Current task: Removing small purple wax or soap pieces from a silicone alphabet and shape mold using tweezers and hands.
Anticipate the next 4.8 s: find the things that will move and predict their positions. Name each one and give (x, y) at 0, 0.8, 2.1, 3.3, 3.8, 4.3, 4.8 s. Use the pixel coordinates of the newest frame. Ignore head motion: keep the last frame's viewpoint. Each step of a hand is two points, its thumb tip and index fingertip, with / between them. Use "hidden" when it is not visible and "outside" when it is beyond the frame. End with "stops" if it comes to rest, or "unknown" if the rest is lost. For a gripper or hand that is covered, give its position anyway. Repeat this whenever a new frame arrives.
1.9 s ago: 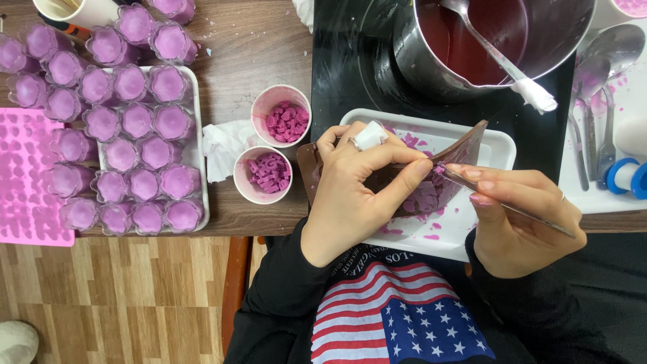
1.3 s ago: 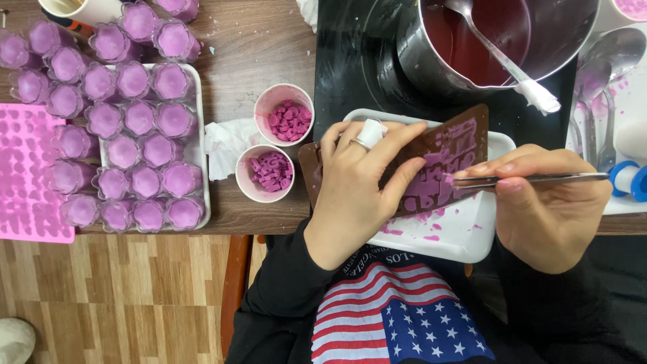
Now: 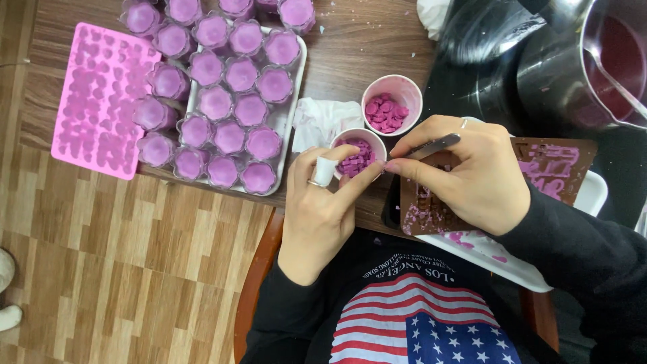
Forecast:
metal tweezers: (425, 151) (550, 190) (595, 183) (586, 187) (594, 197) stops
left hand: (348, 183)/(378, 160) (486, 221)/(526, 199) (512, 209)/(502, 189) (516, 159)/(555, 127) (525, 157)/(547, 122) (520, 158)/(533, 109) (515, 157)/(528, 104)
right hand: (393, 166)/(395, 152) (505, 194)/(516, 176) (567, 180)/(584, 167) (550, 180)/(576, 171) (555, 185)/(582, 178) stops

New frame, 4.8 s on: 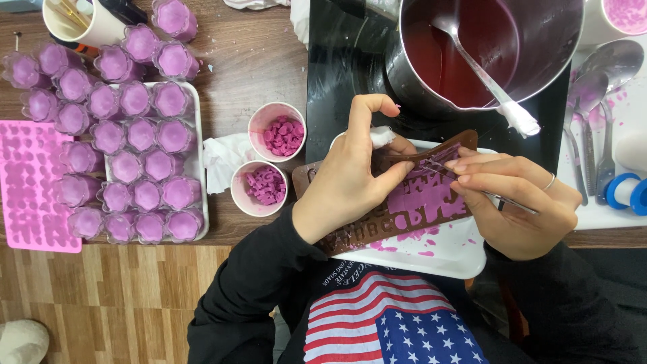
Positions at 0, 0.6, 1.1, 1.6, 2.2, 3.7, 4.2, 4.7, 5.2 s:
brown silicone alphabet mold: (388, 196) (387, 194) (388, 194) (389, 195) (388, 196) (389, 200) (388, 198) (378, 195) (376, 206)
metal tweezers: (481, 188) (483, 178) (488, 170) (484, 175) (494, 167) (500, 161) (505, 162) (493, 249) (338, 193)
tiny purple wax letter: hidden (428, 162) (428, 162) (428, 162) (432, 166) (436, 172) (442, 178) (409, 224) hidden
left hand: (406, 161)/(394, 111) (407, 162)/(392, 111) (409, 166)/(395, 112) (410, 166)/(397, 116) (410, 165)/(397, 118) (411, 168)/(395, 135) (411, 165)/(407, 141) (378, 203)/(377, 172) (247, 213)/(239, 201)
right hand: (448, 183)/(463, 173) (449, 173)/(464, 161) (457, 172)/(466, 156) (449, 170)/(460, 154) (467, 165)/(468, 156) (475, 166)/(479, 161) (486, 168)/(490, 163) (454, 249)/(456, 232) (320, 204)/(309, 191)

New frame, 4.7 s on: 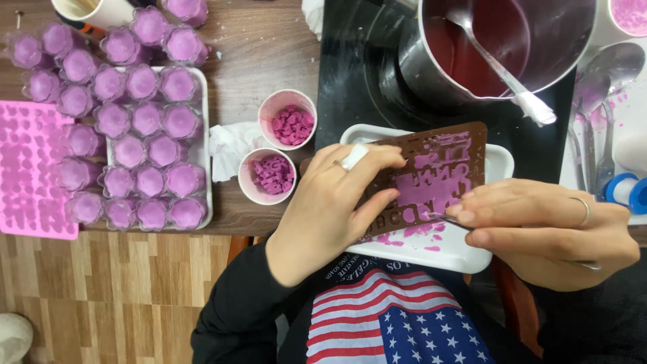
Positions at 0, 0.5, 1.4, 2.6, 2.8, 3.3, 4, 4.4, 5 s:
brown silicone alphabet mold: (396, 186) (394, 197) (394, 197) (403, 191) (404, 188) (408, 191) (410, 186) (417, 184) (419, 184)
metal tweezers: (511, 241) (357, 182) (320, 180) (493, 163) (490, 167) (485, 163) (500, 177) (510, 176) (517, 177)
left hand: (395, 195)/(396, 163) (263, 200)/(256, 187) (241, 211)/(224, 190) (411, 184)/(403, 156) (417, 170)/(419, 128) (421, 164)/(428, 138) (426, 152)/(433, 112) (430, 153)/(428, 109) (429, 156)/(426, 108)
right hand: (470, 241)/(475, 223) (338, 193)/(328, 179) (311, 192)/(302, 178) (472, 163)/(476, 152) (465, 164)/(473, 152) (461, 159)/(470, 149) (469, 169)/(483, 157) (473, 170)/(489, 155) (480, 175)/(498, 157)

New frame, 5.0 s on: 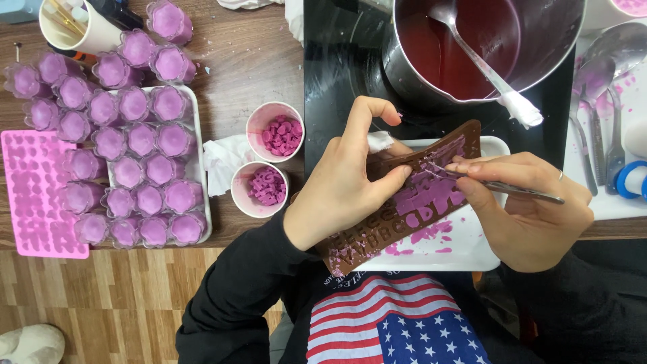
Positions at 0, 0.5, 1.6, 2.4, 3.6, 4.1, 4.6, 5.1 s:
metal tweezers: (495, 185) (491, 187) (491, 187) (489, 204) (485, 192) (490, 186) (496, 176) (499, 171)
left hand: (404, 168)/(394, 121) (405, 166)/(390, 120) (414, 163)/(393, 121) (413, 155)/(381, 123) (409, 156)/(374, 122) stops
right hand: (459, 183)/(474, 166) (453, 180)/(470, 165) (453, 181)/(469, 166) (455, 189)/(471, 179) (447, 180)/(465, 166) (450, 178)/(463, 161) (462, 171)/(469, 160) (468, 169)/(472, 161)

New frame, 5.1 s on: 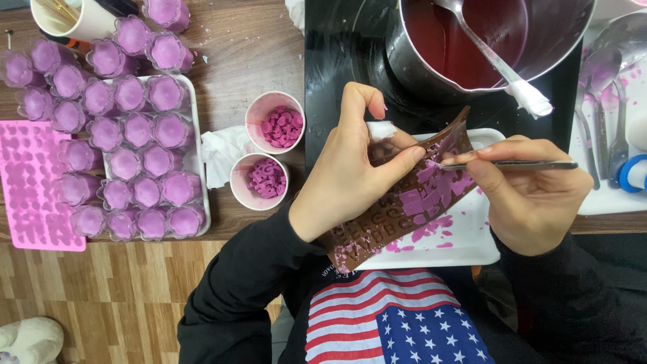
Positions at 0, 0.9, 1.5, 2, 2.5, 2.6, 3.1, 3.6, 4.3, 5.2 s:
brown silicone alphabet mold: (392, 194) (388, 165) (391, 164) (406, 180) (410, 182) (410, 182) (409, 184) (402, 179) (395, 189) (393, 197)
metal tweezers: (508, 166) (559, 153) (555, 158) (546, 168) (511, 169) (511, 170) (521, 170) (508, 184) (506, 195) (476, 204)
tiny purple wax letter: (433, 165) (481, 154) (476, 158) hidden hidden hidden hidden hidden hidden hidden
left hand: (415, 149)/(382, 117) (430, 203)/(435, 194) (443, 211)/(445, 205) (347, 203)/(328, 192) (242, 192)/(239, 177) (245, 194)/(239, 179) (394, 208)/(390, 161) (401, 182)/(403, 124) (411, 162)/(406, 136) (410, 167)/(386, 122)
right hand: (475, 164)/(480, 156) (525, 148)/(536, 135) (524, 151)/(536, 138) (522, 164)/(530, 153) (491, 172)/(494, 156) (490, 172)/(495, 156) (493, 173)/(497, 147) (481, 184)/(481, 163) (453, 185)/(458, 167) (423, 189)/(428, 171)

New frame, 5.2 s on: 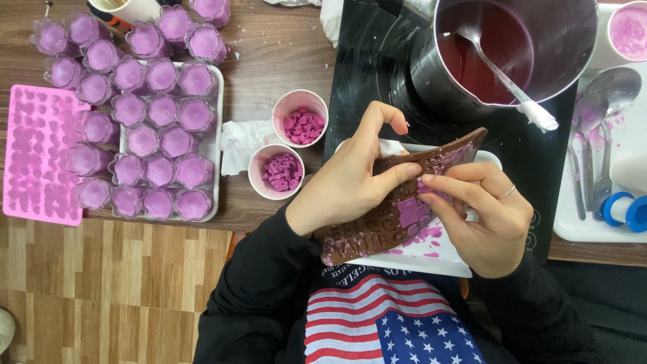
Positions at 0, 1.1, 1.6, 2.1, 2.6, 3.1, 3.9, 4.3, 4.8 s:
brown silicone alphabet mold: (394, 200) (396, 201) (390, 192) (384, 179) stops
metal tweezers: (469, 210) (463, 219) (495, 222) (497, 241) (496, 241) (508, 201) (480, 198) stops
flat purple wax chunk: (428, 186) (424, 185) (439, 191) (436, 205) (409, 205) (403, 205) (406, 198) (410, 203) (416, 206)
left hand: (417, 170)/(401, 130) (415, 167)/(394, 123) (418, 170)/(411, 144) (422, 230)/(425, 181) (407, 216)/(408, 195) (396, 213)/(398, 187) (400, 208)/(399, 177) (405, 213)/(402, 190) (407, 214)/(411, 195)
right hand: (423, 195)/(430, 178) (427, 194)/(427, 182) (443, 196)/(449, 191) (439, 211)/(444, 205) (436, 208)/(444, 203) (563, 188)/(492, 201) (464, 198)/(467, 193) stops

